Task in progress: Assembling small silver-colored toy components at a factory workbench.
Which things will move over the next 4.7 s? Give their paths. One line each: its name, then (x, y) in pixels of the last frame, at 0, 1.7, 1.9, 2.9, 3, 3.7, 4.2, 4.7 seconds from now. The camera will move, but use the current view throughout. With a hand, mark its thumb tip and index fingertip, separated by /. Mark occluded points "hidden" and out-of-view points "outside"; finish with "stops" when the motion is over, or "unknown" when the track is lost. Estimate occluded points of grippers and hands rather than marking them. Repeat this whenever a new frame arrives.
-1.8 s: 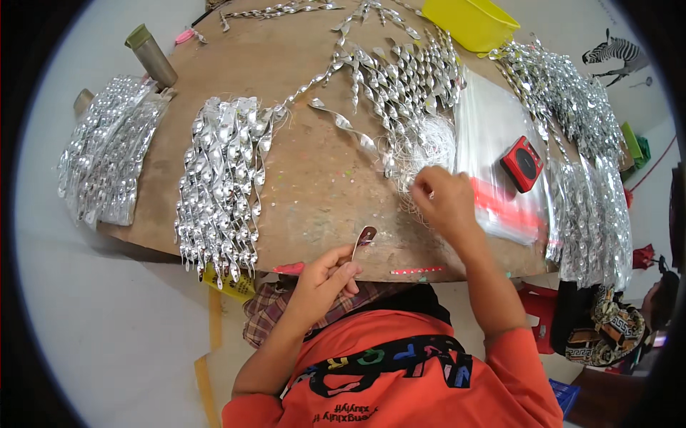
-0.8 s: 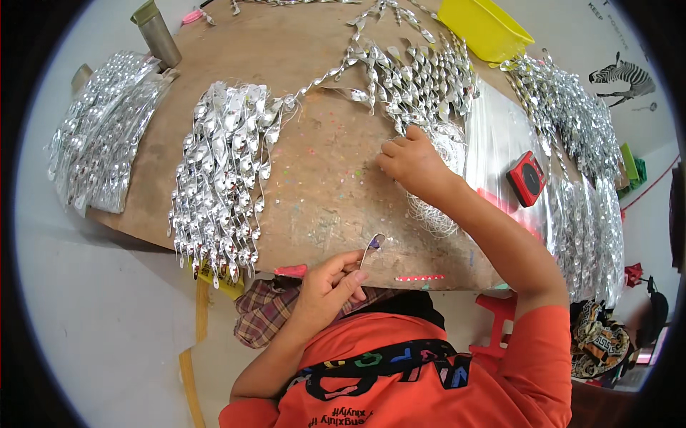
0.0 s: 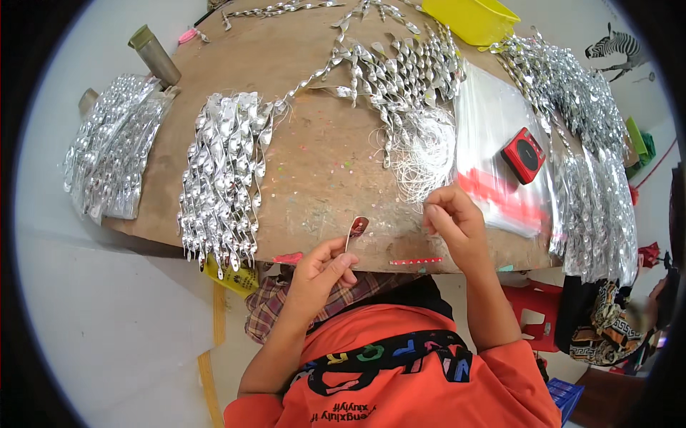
twisted silver spiral strip: (348, 242) (330, 232) (354, 177) (359, 135) (367, 154) (370, 251) stops
thin white string: (421, 205) (426, 210) (421, 228) (420, 230) (425, 211) (403, 240) stops
left hand: (347, 257)/(351, 241) (353, 248)/(353, 228) (357, 197)/(352, 188) (369, 161)/(362, 164) (379, 179)/(374, 181) (380, 267)/(380, 245) stops
right hand: (431, 209)/(430, 207) (441, 212)/(439, 210) (430, 234)/(430, 232) (427, 242)/(426, 237) (434, 225)/(431, 214) (417, 253)/(415, 252) (408, 252)/(411, 255) (412, 247)/(413, 250)

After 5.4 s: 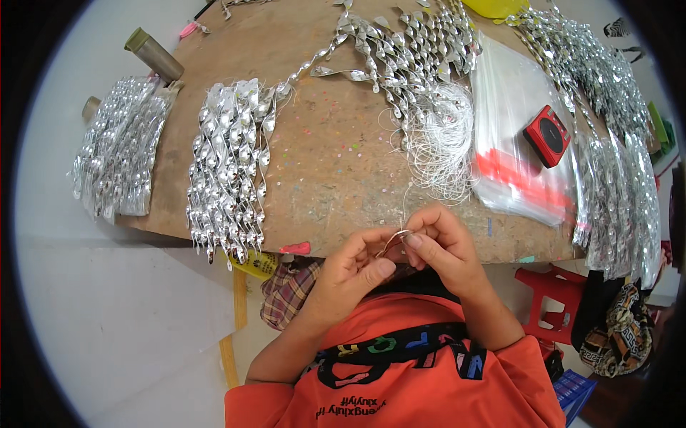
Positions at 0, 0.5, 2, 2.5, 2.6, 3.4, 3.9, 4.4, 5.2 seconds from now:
twisted silver spiral strip: (385, 247) (383, 259) (365, 261) (342, 274) (338, 280) (292, 315) (292, 306) (299, 297) (304, 292)
thin white string: (405, 221) (407, 221) (425, 224) (403, 236) (401, 241) (384, 269) (384, 262) (384, 262) (395, 254)
left hand: (393, 260)/(399, 233) (389, 222)/(400, 219) (391, 257)/(405, 225) (355, 281)/(367, 249) (354, 285)/(363, 253) (373, 277)/(379, 269) (369, 269)/(373, 265) (377, 269)/(377, 265) (384, 256)/(389, 251)
right hand: (413, 238)/(410, 230) (415, 241)/(413, 233) (452, 203)/(443, 208) (446, 201)/(439, 208) (440, 208)/(433, 215) (397, 259)/(395, 259) (405, 253)/(396, 254) (398, 267)/(394, 259) (401, 258)/(402, 254)

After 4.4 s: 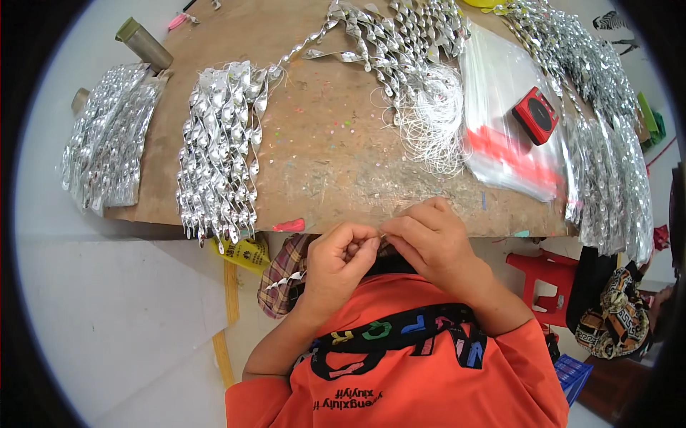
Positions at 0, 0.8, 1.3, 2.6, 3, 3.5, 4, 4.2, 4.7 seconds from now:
twisted silver spiral strip: (295, 277) (300, 270) (302, 270) (304, 278) (300, 280) (298, 283) (303, 282) (304, 283) (395, 269)
thin white string: (381, 235) (391, 225) (389, 234) (392, 236) (396, 231) (397, 234) (402, 228) (411, 225) (485, 198)
left hand: (373, 244)/(373, 240) (381, 229)/(385, 224) (383, 239)/(381, 237) (383, 237)/(384, 236) (381, 241)/(383, 238) (385, 247)/(387, 241) (391, 250)/(393, 244) (396, 257)/(401, 250) (370, 275)/(377, 261)
right hand: (395, 239)/(391, 231) (398, 229)/(399, 225) (399, 236)/(402, 228) (401, 239)/(402, 233) (419, 227)/(420, 225) (412, 233)/(412, 231) (419, 223)/(419, 222) (431, 207)/(428, 202) (514, 158)/(510, 156)

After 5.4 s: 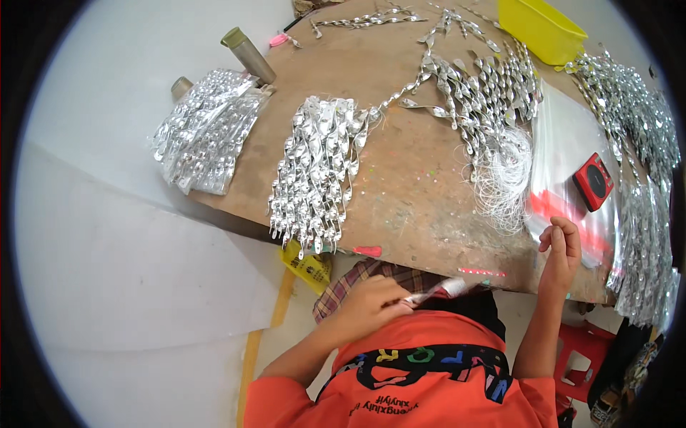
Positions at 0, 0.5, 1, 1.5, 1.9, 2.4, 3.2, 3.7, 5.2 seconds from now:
twisted silver spiral strip: (420, 297) (299, 161) hidden hidden hidden hidden hidden hidden hidden
thin white string: hidden hidden hidden hidden (491, 191) (482, 202) (471, 263) (484, 261) (491, 243)
left hand: (408, 310)/(408, 298) (301, 171)/(292, 157) (398, 165)/(394, 144) (471, 171)/(470, 168) (491, 193)/(485, 189) (477, 191)/(472, 195) (461, 273)/(462, 259) (477, 240)/(476, 229) (443, 298)/(452, 275)
right hand: (556, 230)/(553, 221) (542, 238)/(540, 229) (522, 248)/(521, 239) (519, 249)/(517, 242) (518, 249)/(516, 240) (520, 249)/(519, 240) (475, 271)/(477, 254) (502, 271)/(501, 263) (515, 264)/(512, 253)

